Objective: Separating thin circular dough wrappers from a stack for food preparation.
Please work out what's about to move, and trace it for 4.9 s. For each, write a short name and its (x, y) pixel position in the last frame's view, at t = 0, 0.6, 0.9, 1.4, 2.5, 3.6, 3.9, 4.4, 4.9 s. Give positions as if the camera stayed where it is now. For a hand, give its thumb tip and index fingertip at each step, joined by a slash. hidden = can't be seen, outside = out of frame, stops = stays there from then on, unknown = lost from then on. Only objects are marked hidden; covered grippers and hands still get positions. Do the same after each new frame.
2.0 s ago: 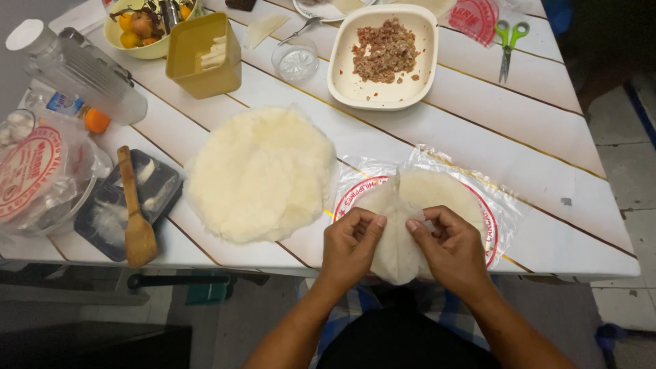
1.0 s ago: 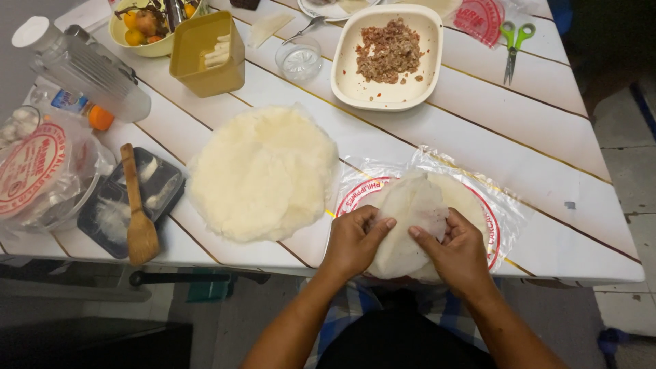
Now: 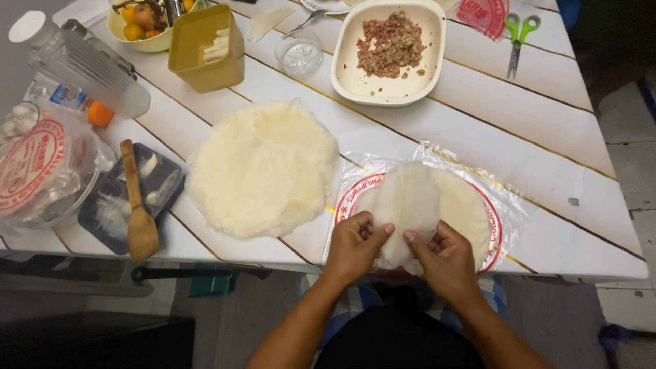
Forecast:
thin translucent dough wrapper: (412, 213) (409, 226) (407, 228) (412, 242) (406, 238) (400, 255) (398, 256) (397, 254) (403, 250)
stuck-together round dough wrappers: (392, 213) (383, 226) (379, 229) (387, 251) (383, 247) (377, 267) (376, 269) (375, 265) (380, 257)
left hand: (391, 226)/(371, 242) (377, 222)/(364, 232) (373, 225)/(361, 234) (399, 218)/(392, 225) (371, 213)/(371, 225) (386, 217)/(385, 223) (380, 216)/(380, 222) (374, 214)/(376, 218) (380, 219)/(375, 215)
right hand: (407, 234)/(407, 225) (420, 235)/(419, 228) (418, 239)/(418, 232) (404, 261)/(419, 264) (416, 224)/(415, 222) (406, 227)/(408, 235) (407, 225)/(410, 235) (410, 224)/(410, 229) (402, 236)/(405, 236)

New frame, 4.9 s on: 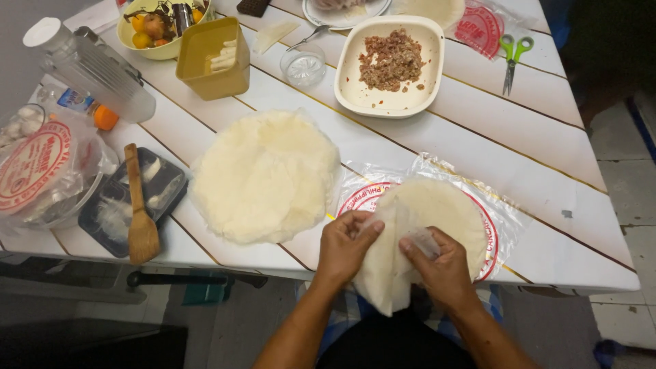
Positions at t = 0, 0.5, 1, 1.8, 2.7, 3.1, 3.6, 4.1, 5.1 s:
thin translucent dough wrapper: (403, 256) (408, 241) (408, 240) (410, 244) (427, 249) (412, 249) stops
stuck-together round dough wrappers: (380, 262) (381, 254) (375, 242) (373, 246) (396, 255) (383, 256) (383, 262) (386, 258) (380, 259)
left hand: (381, 225)/(377, 221) (379, 231)/(378, 238) (372, 221)/(366, 229) (370, 218)/(362, 226) (403, 240)/(395, 245) (388, 230)/(382, 235) (394, 222)/(386, 232) (386, 216)/(383, 231) (369, 213)/(367, 229)
right hand: (402, 242)/(405, 242) (401, 250)/(401, 232) (416, 227)/(415, 232) (430, 230)/(429, 232) (443, 233)/(432, 217) (427, 229)/(425, 233) (422, 237)/(418, 240) (433, 227)/(434, 237) (437, 227)/(437, 238)

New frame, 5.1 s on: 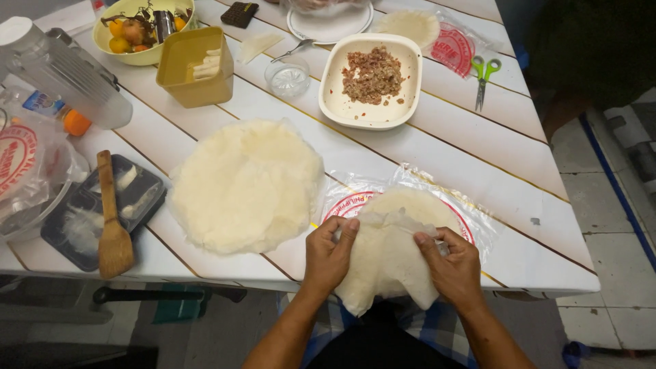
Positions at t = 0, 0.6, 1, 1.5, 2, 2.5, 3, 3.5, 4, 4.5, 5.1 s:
thin translucent dough wrapper: (395, 260) (395, 267) (401, 267) (402, 268) (400, 264) (404, 258) (406, 250) (404, 253) (407, 256) (406, 257) (411, 248)
stuck-together round dough wrappers: (366, 266) (369, 274) (373, 274) (372, 274) (371, 270) (373, 264) (368, 259) (382, 259) (380, 259) (377, 256) (375, 252)
left hand: (355, 221)/(352, 237) (386, 231)/(379, 226) (390, 232)/(386, 238) (383, 229)/(380, 240) (375, 226)/(373, 237) (364, 220)/(364, 231) (365, 215)/(363, 227) (371, 236)/(367, 238) (370, 222)/(366, 231) (369, 222)/(364, 229) (365, 217)/(352, 234)
right hand: (419, 234)/(420, 245) (410, 251)/(408, 256) (415, 250)/(418, 245) (415, 243)/(418, 249) (414, 239)/(419, 249) (423, 237)/(430, 248) (410, 255)/(411, 246) (424, 244)/(423, 247) (428, 245)/(425, 240) (430, 244)/(427, 244) (437, 243)/(435, 241)

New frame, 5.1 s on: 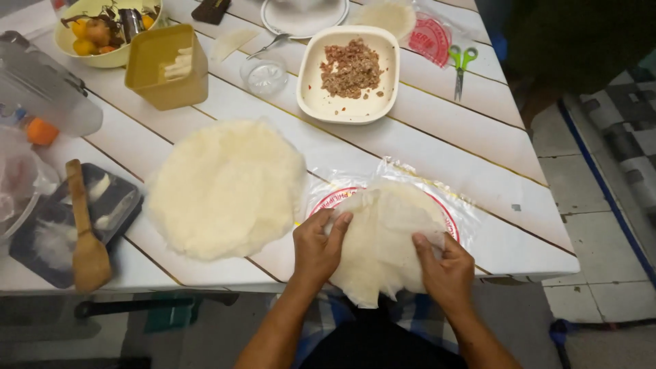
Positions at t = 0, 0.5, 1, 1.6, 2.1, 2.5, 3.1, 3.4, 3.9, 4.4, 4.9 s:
thin translucent dough wrapper: (395, 244) (400, 248) (399, 253) (393, 258) (389, 264) (394, 264) (400, 256) (401, 255) (408, 255) (412, 257) (414, 259)
stuck-together round dough wrappers: (359, 250) (355, 251) (350, 254) (356, 263) (358, 270) (360, 268) (354, 258) (352, 258) (351, 254) stops
left hand: (346, 215)/(334, 234) (340, 216)/(330, 233) (346, 220)/(342, 228) (361, 238)/(359, 239) (375, 237)/(368, 234) (365, 234)/(361, 236) (348, 226)/(346, 231) (342, 224)/(342, 230) (333, 219)/(333, 228) (329, 217)/(327, 227) (333, 212)/(329, 223)
right hand: (420, 237)/(418, 235) (422, 238)/(421, 233) (422, 243)/(419, 246) (403, 242)/(406, 236) (395, 250)/(394, 251) (409, 241)/(411, 243) (421, 232)/(427, 238) (425, 231)/(429, 238) (435, 231)/(439, 237) (442, 233)/(447, 239) (441, 233)/(445, 240)

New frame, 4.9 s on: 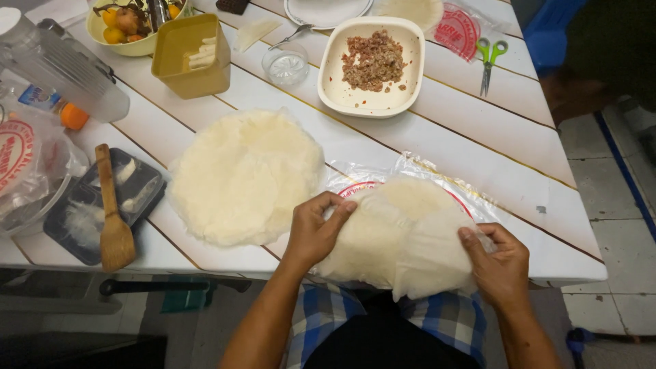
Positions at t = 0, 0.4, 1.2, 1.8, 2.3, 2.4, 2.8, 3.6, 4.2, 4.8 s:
thin translucent dough wrapper: (433, 254) (439, 255) (466, 257) (460, 267) (470, 266) (471, 265) (476, 267) (499, 270) (499, 261) (389, 248)
stuck-together round dough wrappers: (367, 242) (376, 233) (390, 247) (389, 235) (391, 230) (390, 229) (391, 228) (384, 228) (397, 230) (355, 214)
left hand: (352, 203)/(348, 214) (369, 186)/(361, 196) (367, 235)/(365, 210) (360, 206)/(364, 202) (371, 195)/(373, 192) (369, 194)/(372, 190) (374, 191)/(376, 187) (376, 187)/(377, 189) (405, 201)/(401, 171) (361, 251)/(355, 240)
right hand: (462, 230)/(465, 236) (459, 241)/(463, 235) (492, 243)/(495, 229) (488, 247)/(489, 241) (500, 248)/(500, 244) (501, 248)/(500, 247) (502, 250)/(503, 247) (531, 252)/(529, 254) (499, 250)/(493, 246) (404, 235)/(399, 219)

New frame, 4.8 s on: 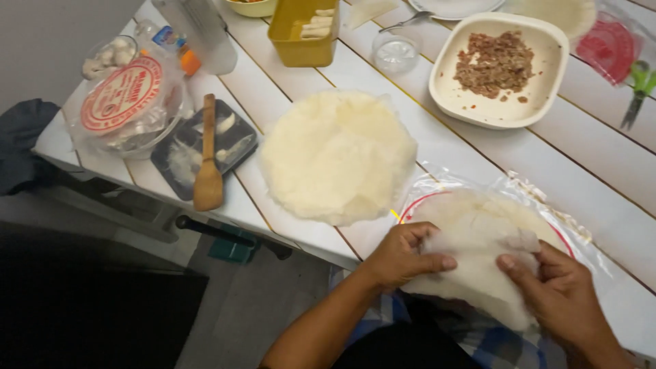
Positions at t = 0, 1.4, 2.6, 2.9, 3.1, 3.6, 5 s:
thin translucent dough wrapper: (480, 269) (337, 150) stops
black plastic tray: (204, 149) (204, 149) (200, 145) (201, 148) (200, 150) (192, 142) (242, 138)
left hand: (454, 264)/(447, 250) (295, 111)/(291, 110) (248, 144)/(256, 113) (254, 142)/(248, 125) (254, 143)/(248, 131) (246, 131)/(216, 91) (414, 244)/(412, 221)
right hand: (502, 261)/(498, 242) (509, 284)/(510, 257) (505, 283)/(509, 256) (504, 287)/(508, 258) (505, 294)/(508, 261) (501, 291)/(505, 266) (518, 301)/(536, 272)

